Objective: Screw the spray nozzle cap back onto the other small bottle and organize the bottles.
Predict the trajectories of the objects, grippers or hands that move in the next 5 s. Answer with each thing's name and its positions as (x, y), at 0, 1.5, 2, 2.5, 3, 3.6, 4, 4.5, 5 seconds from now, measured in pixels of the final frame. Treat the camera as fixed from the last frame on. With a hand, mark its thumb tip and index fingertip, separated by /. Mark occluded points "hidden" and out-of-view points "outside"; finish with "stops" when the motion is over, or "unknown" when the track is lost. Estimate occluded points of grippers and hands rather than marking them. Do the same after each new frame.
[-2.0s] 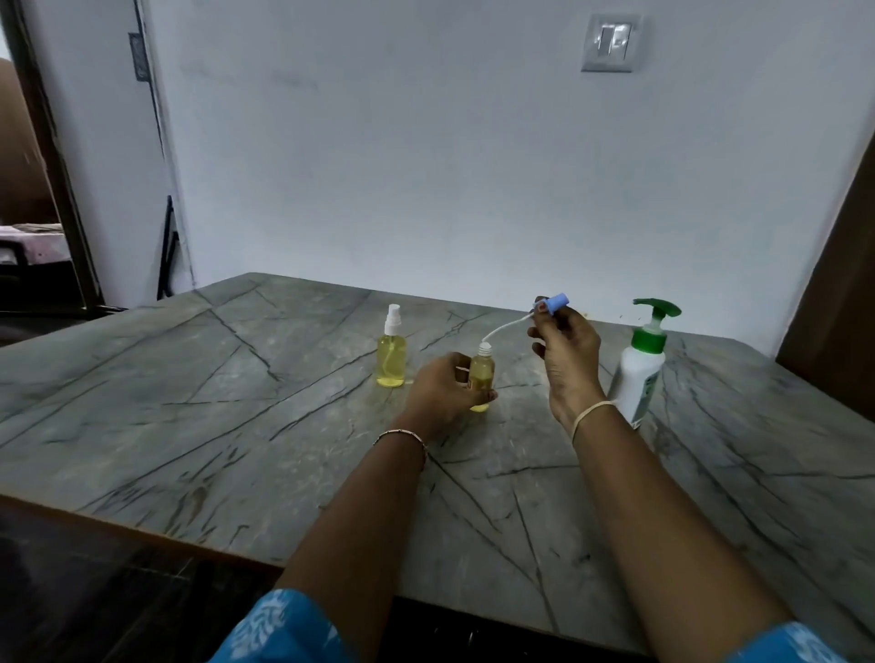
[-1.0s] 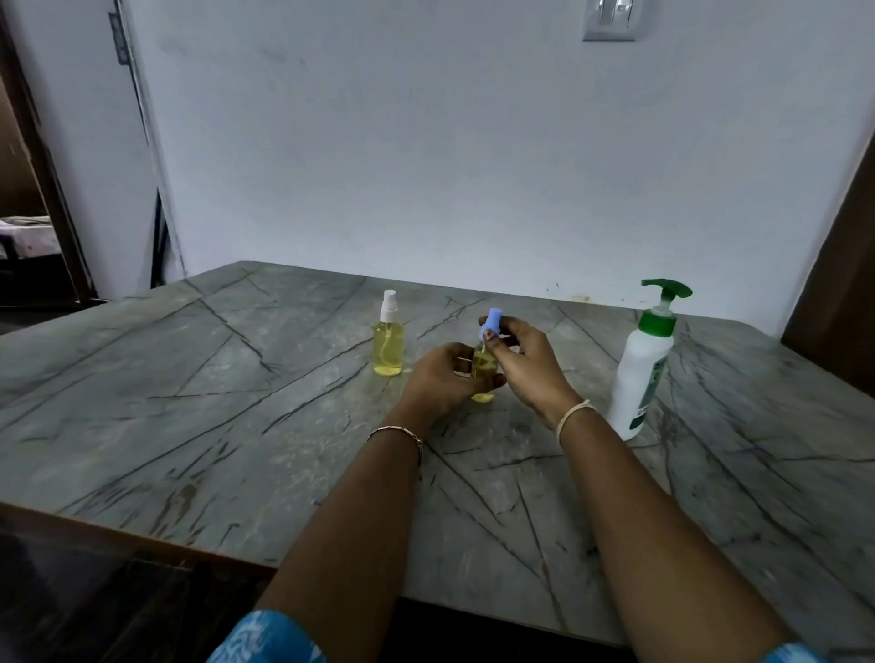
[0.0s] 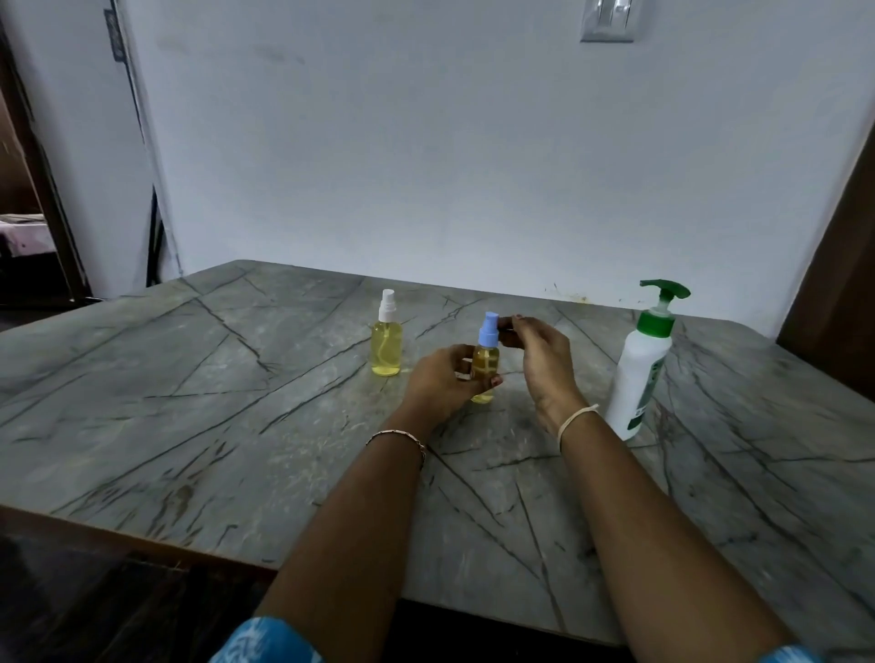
right hand: (520, 321)/(500, 323) (480, 334)/(489, 318) (487, 333)/(481, 324) (489, 339)/(485, 319) (486, 337)/(485, 322) (481, 338)/(493, 330) stops

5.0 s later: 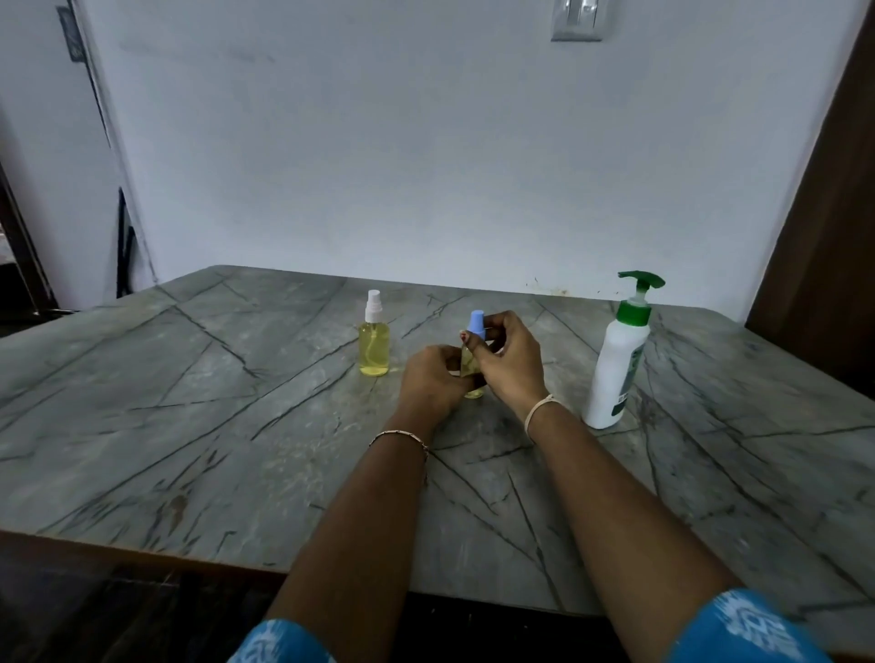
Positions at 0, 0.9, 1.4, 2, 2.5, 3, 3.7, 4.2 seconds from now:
small clear bottle of yellow liquid: (470, 368) (471, 366) (469, 356) (475, 353) stops
small spray bottle with white cap: (373, 340) (371, 332) (389, 336) (418, 335) stops
left hand: (485, 377)/(470, 356) (396, 340)/(349, 331) (409, 351)/(378, 332) (438, 352)/(405, 330) (435, 351)/(399, 328) (441, 373)/(395, 332) (488, 406)/(483, 401) (529, 420)/(510, 402)
right hand: (462, 331)/(479, 324) (455, 380)/(468, 354) (454, 364)/(465, 343) (460, 359)/(475, 336) (462, 359)/(475, 335) (451, 366)/(482, 335) (549, 403)/(559, 393) (604, 393)/(657, 358)

